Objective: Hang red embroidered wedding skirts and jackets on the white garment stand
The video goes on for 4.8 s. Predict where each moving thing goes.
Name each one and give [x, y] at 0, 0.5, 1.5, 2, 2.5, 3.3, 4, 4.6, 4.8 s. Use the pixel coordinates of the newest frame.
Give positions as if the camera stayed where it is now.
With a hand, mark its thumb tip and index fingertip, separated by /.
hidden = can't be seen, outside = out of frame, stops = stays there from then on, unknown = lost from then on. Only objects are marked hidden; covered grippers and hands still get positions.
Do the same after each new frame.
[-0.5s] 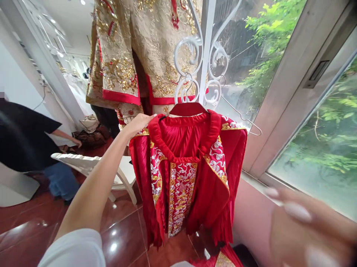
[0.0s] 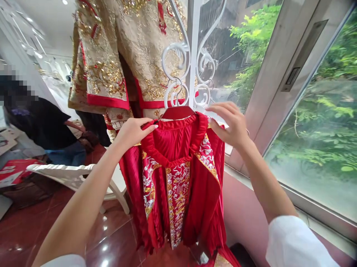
red pleated embroidered skirt: [176, 182] [174, 177] [172, 181] [166, 177] [169, 184] [173, 179] stops
left hand: [155, 125]/[152, 126] [148, 118]/[144, 127] [192, 163]/[191, 168] [189, 187]/[191, 192] [197, 198]/[201, 199] [198, 185]/[193, 184] [176, 202]/[174, 193] [128, 186]/[125, 187] [98, 176]/[100, 175]
right hand: [206, 121]/[199, 109] [198, 114]/[203, 124] [209, 120]/[210, 127] [195, 172]/[196, 182] [196, 188]/[197, 193] [196, 196]/[195, 204] [204, 193]/[204, 203] [230, 158]/[236, 164] [235, 145]/[239, 149]

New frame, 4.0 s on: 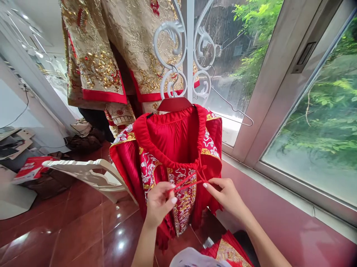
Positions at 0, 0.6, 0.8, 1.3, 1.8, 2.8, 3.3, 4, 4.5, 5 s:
red pleated embroidered skirt: [173, 171] [173, 170] [172, 171] [174, 172] [171, 172] [170, 179] [174, 178] [178, 177] [178, 177] [178, 181]
left hand: [176, 193]/[174, 185] [126, 179]/[124, 180] [97, 170]/[100, 169] [140, 159]/[143, 160] [130, 162]/[132, 175] [80, 172]/[99, 176] [121, 182]/[124, 191] [178, 160]/[174, 155] [182, 161]/[180, 156] [173, 136]/[170, 140]
right hand: [204, 184]/[205, 194] [230, 149]/[237, 155] [237, 135]/[241, 140] [188, 148]/[181, 141] [169, 150]/[167, 151] [171, 153]/[171, 151] [178, 154]/[178, 154] [176, 151]/[181, 160] [177, 154]/[181, 163] [184, 132]/[192, 139]

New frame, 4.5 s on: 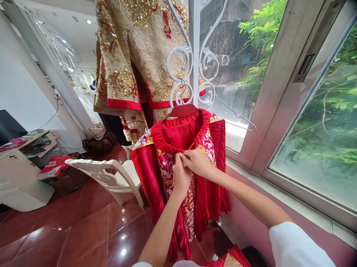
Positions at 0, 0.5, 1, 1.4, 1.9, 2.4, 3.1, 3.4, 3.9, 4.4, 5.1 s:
left hand: [187, 162]/[186, 157] [180, 138]/[176, 141] [145, 146]/[147, 148] [177, 118]/[175, 122] [195, 124]/[188, 132] [196, 128]/[190, 133] [175, 139]/[173, 143] [181, 132]/[176, 136] [174, 139]/[171, 143] [157, 128]/[162, 126] [152, 129]/[148, 121]
right hand: [182, 155]/[186, 164] [189, 134]/[196, 141] [202, 128]/[204, 132] [199, 127]/[194, 128] [191, 126]/[185, 127] [191, 127]/[187, 131] [206, 129]/[206, 129] [204, 124]/[208, 127] [205, 124]/[214, 130] [206, 116]/[203, 115] [208, 112]/[211, 119]

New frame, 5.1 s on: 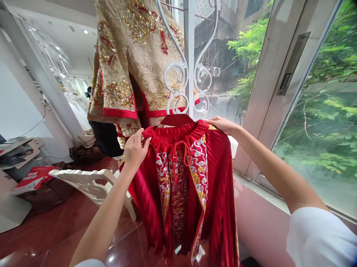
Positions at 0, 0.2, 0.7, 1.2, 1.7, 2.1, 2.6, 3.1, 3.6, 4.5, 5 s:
red pleated embroidered skirt: [181, 185] [182, 187] [176, 185] [180, 186] [178, 186] [173, 185] [174, 186] [174, 185] [178, 180] [173, 183] [175, 183]
left hand: [149, 138]/[145, 130] [144, 139]/[142, 138] [192, 123]/[192, 115] [190, 120]/[191, 114] [153, 129]/[155, 129] [152, 117]/[148, 124] [152, 125]/[148, 134] [142, 140]/[138, 132] [141, 150]/[136, 136] [177, 155]/[172, 151] [174, 153]/[174, 155]
right hand: [203, 121]/[206, 127] [217, 129]/[209, 131] [218, 128]/[213, 126] [218, 136]/[213, 136] [196, 120]/[195, 124] [194, 122]/[197, 127] [197, 129]/[194, 130] [213, 137]/[211, 129] [217, 138]/[214, 127] [187, 156]/[187, 156] [198, 156]/[205, 163]

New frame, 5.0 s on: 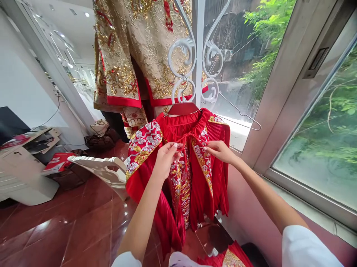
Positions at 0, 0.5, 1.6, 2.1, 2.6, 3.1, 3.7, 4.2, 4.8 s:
red pleated embroidered skirt: [180, 174] [186, 172] [185, 165] [184, 170] [185, 172] [186, 168] stops
left hand: [178, 145]/[179, 146] [172, 144]/[167, 150] [152, 144]/[137, 130] [183, 155]/[179, 153] [170, 155]/[170, 157] [184, 151]/[180, 144] [179, 165]/[181, 166] [193, 157]/[194, 154] [198, 159]/[194, 151]
right hand: [203, 148]/[211, 155] [212, 135]/[217, 142] [224, 122]/[219, 117] [199, 144]/[201, 145] [216, 138]/[214, 142] [215, 135]/[211, 133] [187, 135]/[186, 134] [197, 143]/[195, 140] [213, 135]/[211, 136]

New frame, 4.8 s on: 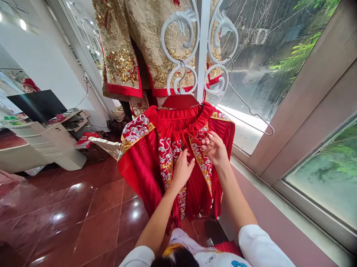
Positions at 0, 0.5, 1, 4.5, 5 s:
red pleated embroidered skirt: [177, 165] [175, 163] [194, 164] stops
red embroidered jacket: [226, 248] [226, 248] [226, 248] [57, 196] [127, 135]
left hand: [193, 158]/[191, 149] [160, 144]/[158, 154] unknown
right hand: [210, 135]/[209, 135] [212, 122]/[219, 128] outside [86, 107]/[89, 110] [152, 76]/[152, 76]

